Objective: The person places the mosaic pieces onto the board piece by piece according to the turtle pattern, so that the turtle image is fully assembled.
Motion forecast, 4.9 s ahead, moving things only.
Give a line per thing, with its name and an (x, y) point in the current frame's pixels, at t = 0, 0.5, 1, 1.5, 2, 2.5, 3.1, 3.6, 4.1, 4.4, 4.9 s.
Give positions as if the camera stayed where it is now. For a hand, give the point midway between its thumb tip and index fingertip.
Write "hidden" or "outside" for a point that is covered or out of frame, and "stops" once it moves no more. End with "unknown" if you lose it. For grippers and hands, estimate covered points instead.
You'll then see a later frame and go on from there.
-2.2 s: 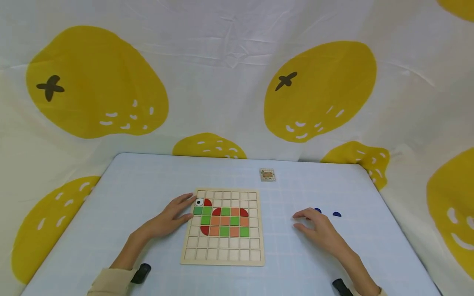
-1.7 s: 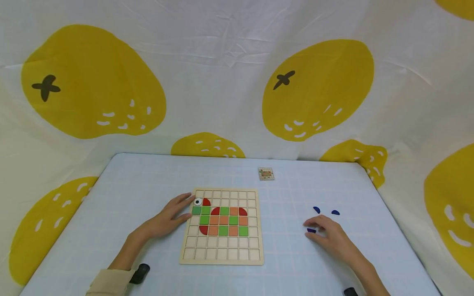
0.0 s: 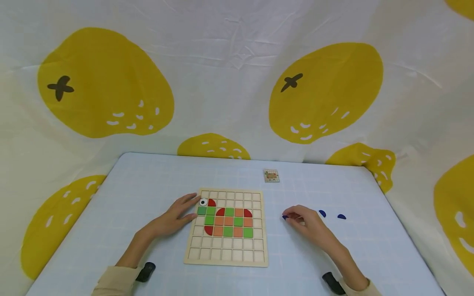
blue semicircle mosaic piece: (285, 217) (266, 217) (256, 222) stops
blue semicircle mosaic piece: (322, 214) (322, 214) (322, 214) (322, 214) (322, 214) (322, 214) (322, 214) (323, 214) (323, 216) (320, 216) (308, 216)
right hand: (285, 220) (265, 220) (255, 225) (256, 224) (271, 219) (295, 211) (315, 211) (318, 216) (322, 220) (319, 220) (308, 220)

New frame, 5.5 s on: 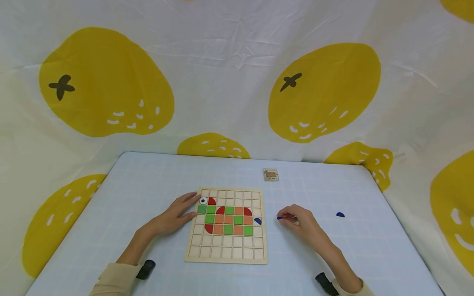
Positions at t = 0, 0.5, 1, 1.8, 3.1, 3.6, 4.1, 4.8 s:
blue semicircle mosaic piece: (280, 218) (257, 225) (244, 232) (237, 244) stops
right hand: (279, 221) (257, 229) (241, 237) (234, 248) (269, 222) (290, 214) (310, 207) (330, 210)

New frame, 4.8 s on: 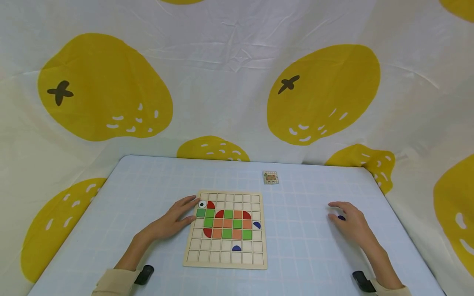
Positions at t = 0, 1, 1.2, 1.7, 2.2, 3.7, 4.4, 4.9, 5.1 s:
blue semicircle mosaic piece: (341, 218) (341, 218) (342, 221) (335, 218) (316, 212) (254, 213) (225, 229) (215, 241) (213, 246)
right hand: (331, 213) (339, 221) (342, 223) (337, 222) (319, 214) (255, 216) (224, 233) (213, 244) (212, 246)

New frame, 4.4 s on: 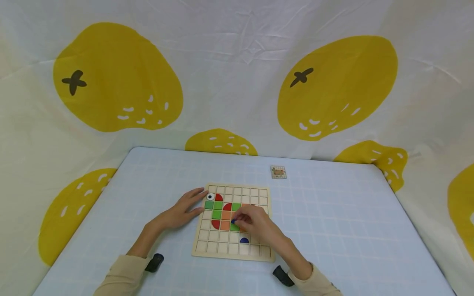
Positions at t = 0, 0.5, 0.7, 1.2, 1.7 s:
blue semicircle mosaic piece: (233, 221) (223, 233) (222, 237) stops
right hand: (233, 225) (222, 235) (221, 238) (220, 241) (236, 228)

